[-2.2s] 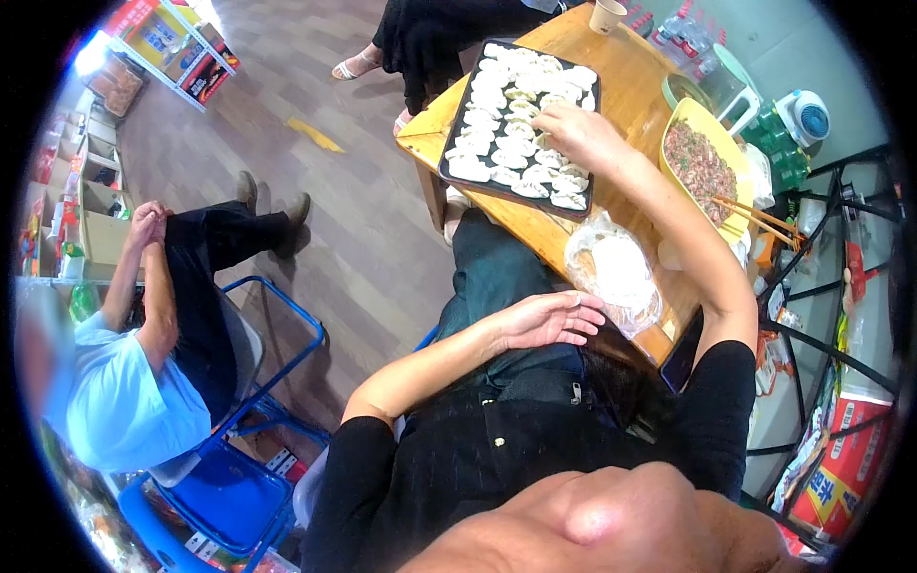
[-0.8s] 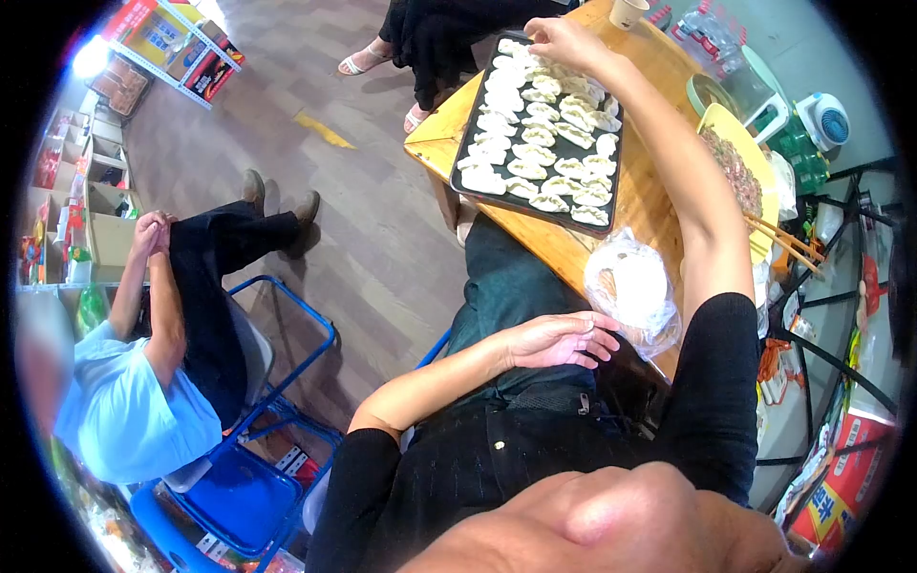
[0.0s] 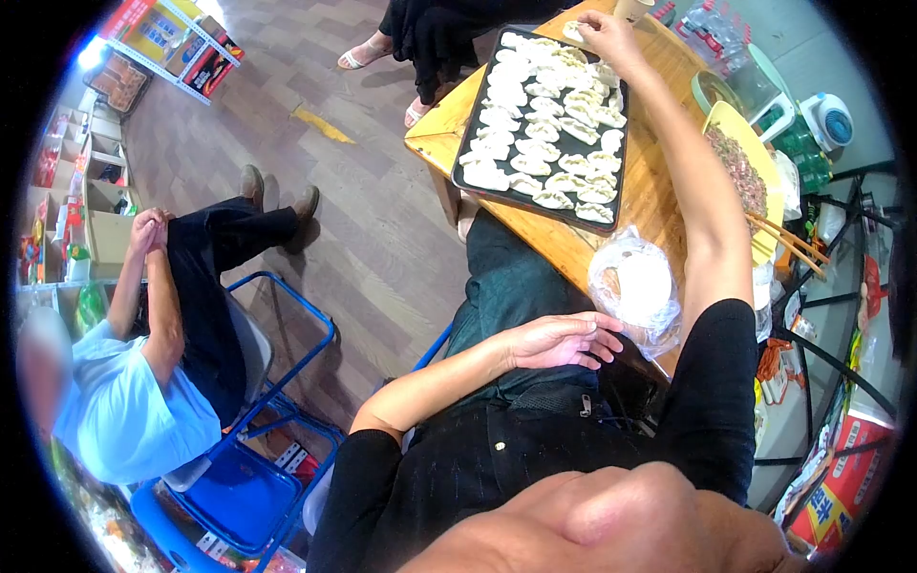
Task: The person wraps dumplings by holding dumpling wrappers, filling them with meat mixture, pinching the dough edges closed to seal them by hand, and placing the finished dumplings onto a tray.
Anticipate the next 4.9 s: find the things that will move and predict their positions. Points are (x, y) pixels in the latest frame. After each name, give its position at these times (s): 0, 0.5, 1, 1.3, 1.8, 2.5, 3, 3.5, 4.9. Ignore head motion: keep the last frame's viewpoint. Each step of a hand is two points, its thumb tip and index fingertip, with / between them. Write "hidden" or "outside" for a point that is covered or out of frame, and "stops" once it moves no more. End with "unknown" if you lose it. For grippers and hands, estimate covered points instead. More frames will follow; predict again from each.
white folded dumpling: (573, 32) (574, 50) (594, 50) (596, 54) stops
white folded dumpling: hidden hidden hidden hidden (610, 140) (600, 135) (606, 92) (524, 39) hidden
right hand: (578, 26)/(579, 19) (579, 43)/(580, 38) (600, 42)/(598, 37) (604, 46)/(603, 42) (608, 43)/(608, 35) (606, 161)/(608, 152) (604, 107)/(610, 106) (524, 33)/(533, 31) (576, 161)/(578, 152)

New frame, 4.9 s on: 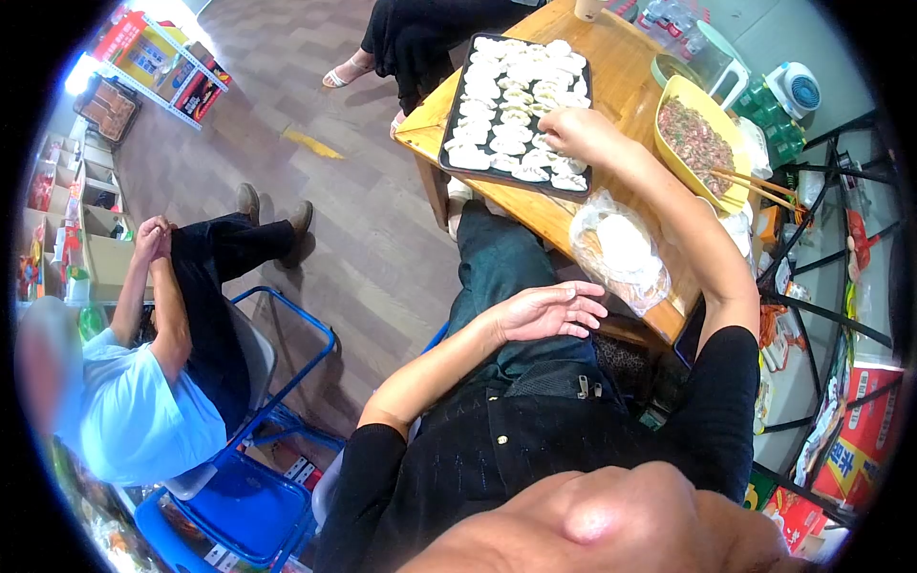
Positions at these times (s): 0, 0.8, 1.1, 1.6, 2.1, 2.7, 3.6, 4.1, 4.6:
round white dumpling wrapper: hidden hidden hidden hidden hidden hidden (637, 252) (675, 273) (616, 329)
white folded dumpling: (545, 140) (512, 38) (500, 39) hidden hidden hidden hidden hidden hidden
right hand: (547, 137)/(548, 131) (516, 35)/(518, 31) (510, 36)/(511, 35) (590, 116)/(584, 106) (670, 345)/(662, 331) (668, 377)/(653, 352) (667, 378)/(651, 359) (664, 286)/(680, 247) (625, 322)/(613, 311)

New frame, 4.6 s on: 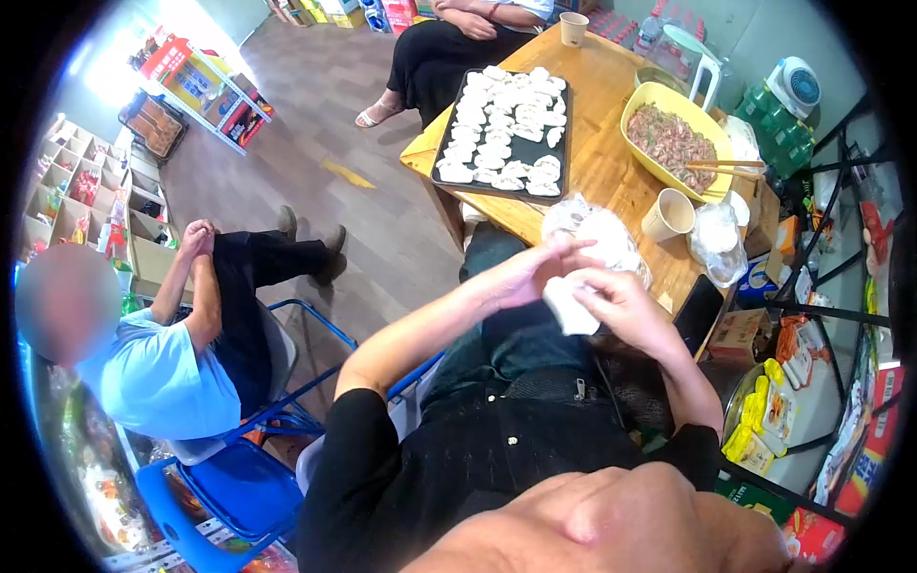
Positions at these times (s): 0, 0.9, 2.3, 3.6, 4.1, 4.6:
pair of wooden chopsticks: (724, 166) (724, 166) (735, 169) (711, 169) (697, 250) (686, 246)
round white dumpling wrapper: (570, 305) (539, 267) (559, 331) (599, 212) (602, 252) (598, 252)
left hand: (561, 233)/(599, 248) (506, 240)/(555, 232) (552, 290)/(580, 310) (559, 164)/(622, 189) (556, 193)/(625, 217) (561, 195)/(625, 221)
right hand: (575, 296)/(565, 288) (716, 205)/(714, 197) (734, 155)/(726, 149) (745, 169)/(732, 158) (726, 242)/(718, 204) (722, 223)/(709, 205)

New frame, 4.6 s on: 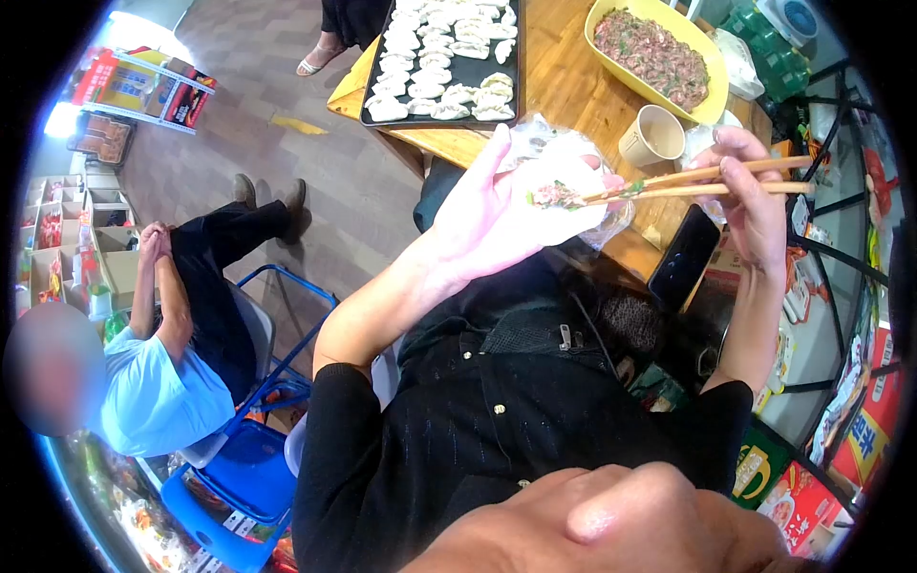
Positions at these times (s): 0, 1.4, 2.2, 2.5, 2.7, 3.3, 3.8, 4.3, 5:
pair of wooden chopsticks: (679, 185) (717, 62) (704, 66) (719, 111) (707, 184) (715, 183) (706, 169) (726, 160) (716, 145)
round white dumpling wrapper: (559, 196) (557, 209) (560, 221) (578, 168) (586, 172) (586, 176) (585, 179) (575, 174) (576, 174)
left hand: (502, 125)/(595, 152) (512, 147)/(587, 173) (525, 157)/(590, 193) (524, 102)/(608, 131) (523, 98)/(625, 133) unknown
right hand: (727, 160)/(709, 133) (716, 47)/(704, 40) (696, 53)/(683, 44) (755, 108)/(738, 92) (744, 184)/(730, 158) (751, 212)/(763, 140) (754, 198)/(748, 174) (780, 168)/(773, 132) (762, 144)/(744, 138)

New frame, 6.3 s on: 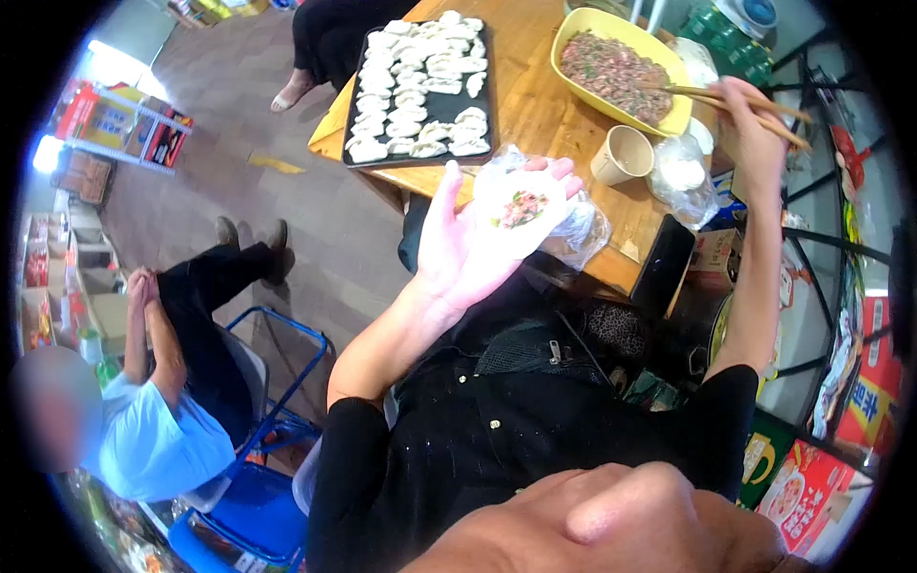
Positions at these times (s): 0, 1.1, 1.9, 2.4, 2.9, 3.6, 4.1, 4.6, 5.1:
pair of wooden chopsticks: (728, 103) hidden (680, 96) stops
round white dumpling wrapper: (523, 211) (593, 302) (605, 279) (658, 278) (664, 254) (636, 238) (613, 232) (610, 248) (630, 256)
left hand: (457, 160)/(545, 158) (570, 272)/(587, 244) (626, 189)/(643, 155) (647, 198)/(623, 168) (649, 183)/(650, 172) (569, 247)/(624, 245) (608, 313)/(623, 253) (626, 170)/(631, 151) (645, 182)/(626, 165)
right hand: (732, 87)/(720, 81) (621, 266)/(571, 245) (647, 258)/(604, 239) (704, 264)/(670, 233) (707, 240)/(674, 209) (681, 218)/(643, 194) (661, 208)/(611, 185) (654, 216)/(597, 199) (670, 230)/(614, 216)

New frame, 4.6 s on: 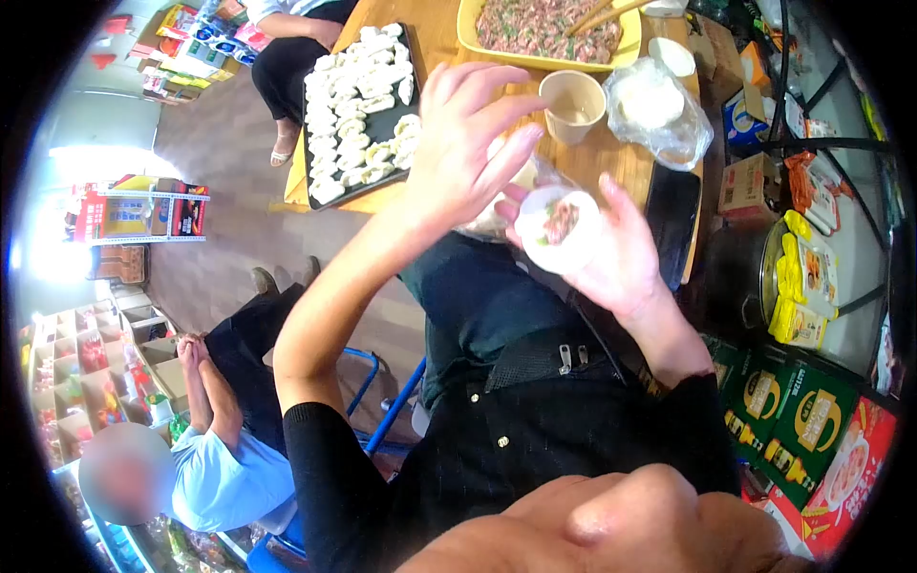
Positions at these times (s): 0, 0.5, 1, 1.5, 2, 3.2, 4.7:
round white dumpling wrapper: (560, 228) (590, 230) (578, 224) (570, 234) (529, 245) (457, 271) (438, 337)
left hand: (532, 132)/(539, 104) (601, 131)/(574, 119) (539, 184)/(590, 175) (484, 200)/(542, 166) (478, 281)/(511, 282) (472, 339)/(491, 333) (437, 347)/(405, 330)
right hand: (606, 172)/(530, 175) (635, 183)/(560, 186) (630, 170)/(557, 176) (623, 170)/(535, 181) (593, 184)/(491, 187) (481, 242)/(442, 215) (442, 317)/(407, 290)

